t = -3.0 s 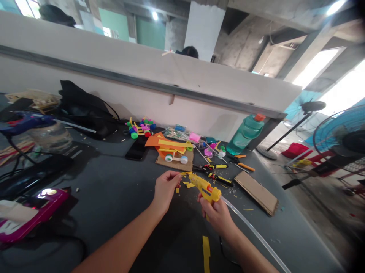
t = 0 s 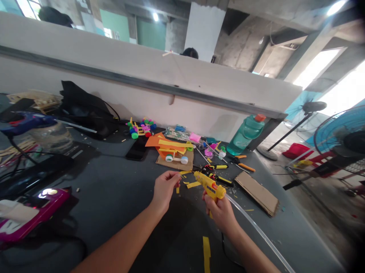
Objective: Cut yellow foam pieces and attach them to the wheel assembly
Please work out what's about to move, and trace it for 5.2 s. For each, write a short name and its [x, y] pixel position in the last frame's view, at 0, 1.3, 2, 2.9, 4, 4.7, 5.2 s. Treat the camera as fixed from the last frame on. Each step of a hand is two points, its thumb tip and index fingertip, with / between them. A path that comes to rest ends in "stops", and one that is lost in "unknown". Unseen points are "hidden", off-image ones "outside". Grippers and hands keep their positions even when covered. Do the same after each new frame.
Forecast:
small yellow foam strip: [185, 173] [174, 166] [193, 176] [200, 186] [199, 188] [199, 188] [195, 190]
yellow hot glue gun: [210, 187] [272, 182] [260, 193] stops
left hand: [182, 174]/[181, 176] [172, 169]/[173, 171] [187, 177]/[186, 181] [196, 185]/[195, 186] [196, 188]/[195, 188] [196, 187]/[193, 188] [198, 192]/[195, 191]
right hand: [205, 195]/[202, 198] [264, 185]/[268, 184] [223, 181]/[222, 171] [207, 188]/[206, 187] [204, 190]/[205, 190] [206, 189]/[206, 190] [201, 193]/[202, 194]

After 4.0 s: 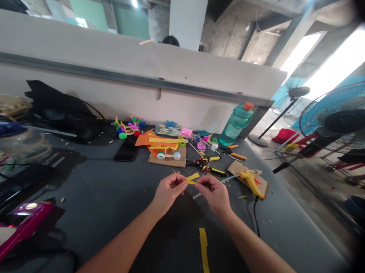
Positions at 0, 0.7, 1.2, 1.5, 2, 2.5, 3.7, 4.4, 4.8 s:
left hand: [188, 183]/[187, 183] [188, 183]/[185, 184] [190, 187]/[188, 186] [191, 187]/[188, 186] [190, 186]/[188, 183] [190, 187]/[190, 184] [186, 182]/[185, 183] [186, 181]/[187, 182] [187, 182]/[185, 192]

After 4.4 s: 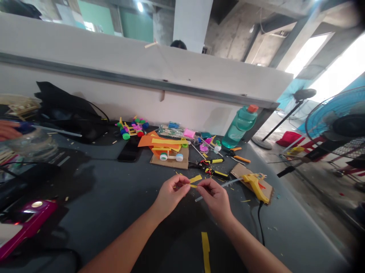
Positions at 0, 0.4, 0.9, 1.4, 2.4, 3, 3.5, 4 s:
left hand: [189, 184]/[190, 184] [190, 184]/[187, 194] [189, 184]/[187, 195] [190, 183]/[189, 196] [189, 185]/[190, 186] [189, 187]/[190, 188] [191, 190]/[193, 191] [191, 189]/[193, 191]

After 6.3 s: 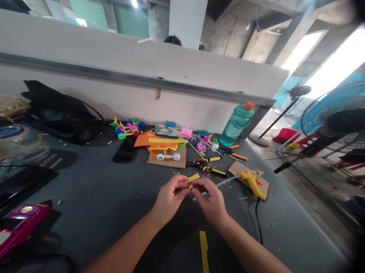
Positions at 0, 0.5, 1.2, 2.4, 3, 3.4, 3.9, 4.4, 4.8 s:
left hand: [189, 189]/[189, 182] [192, 192]/[192, 186] [191, 192]/[191, 189] [190, 189]/[191, 191] [188, 189]/[192, 189] [191, 190]/[192, 194] [189, 189]/[193, 186] [190, 186]/[189, 194] [191, 188]/[189, 197]
right hand: [194, 189]/[192, 185] [195, 190]/[192, 191] [195, 191]/[193, 192] [192, 190]/[192, 189] [198, 183]/[195, 188] [198, 184]/[194, 188] [201, 180]/[198, 187] [201, 181]/[195, 184] [198, 185]/[196, 187]

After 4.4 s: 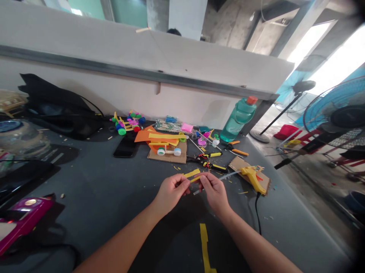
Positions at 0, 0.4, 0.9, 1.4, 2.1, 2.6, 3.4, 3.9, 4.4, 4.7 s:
left hand: [191, 180]/[189, 189] [191, 182]/[189, 191] [188, 176]/[190, 188] [191, 180]/[191, 189] [188, 177]/[186, 182] [186, 176]/[188, 180] [187, 179]/[187, 183] [187, 179]/[187, 180] [189, 180]/[190, 182] [191, 183]/[190, 188]
right hand: [201, 175]/[195, 179] [198, 179]/[196, 182] [200, 178]/[195, 183] [199, 180]/[193, 183] [199, 179]/[194, 176] [199, 178]/[197, 177] [197, 181]/[197, 180] [199, 178]/[196, 178] [196, 178]/[195, 183] [193, 182]/[193, 184]

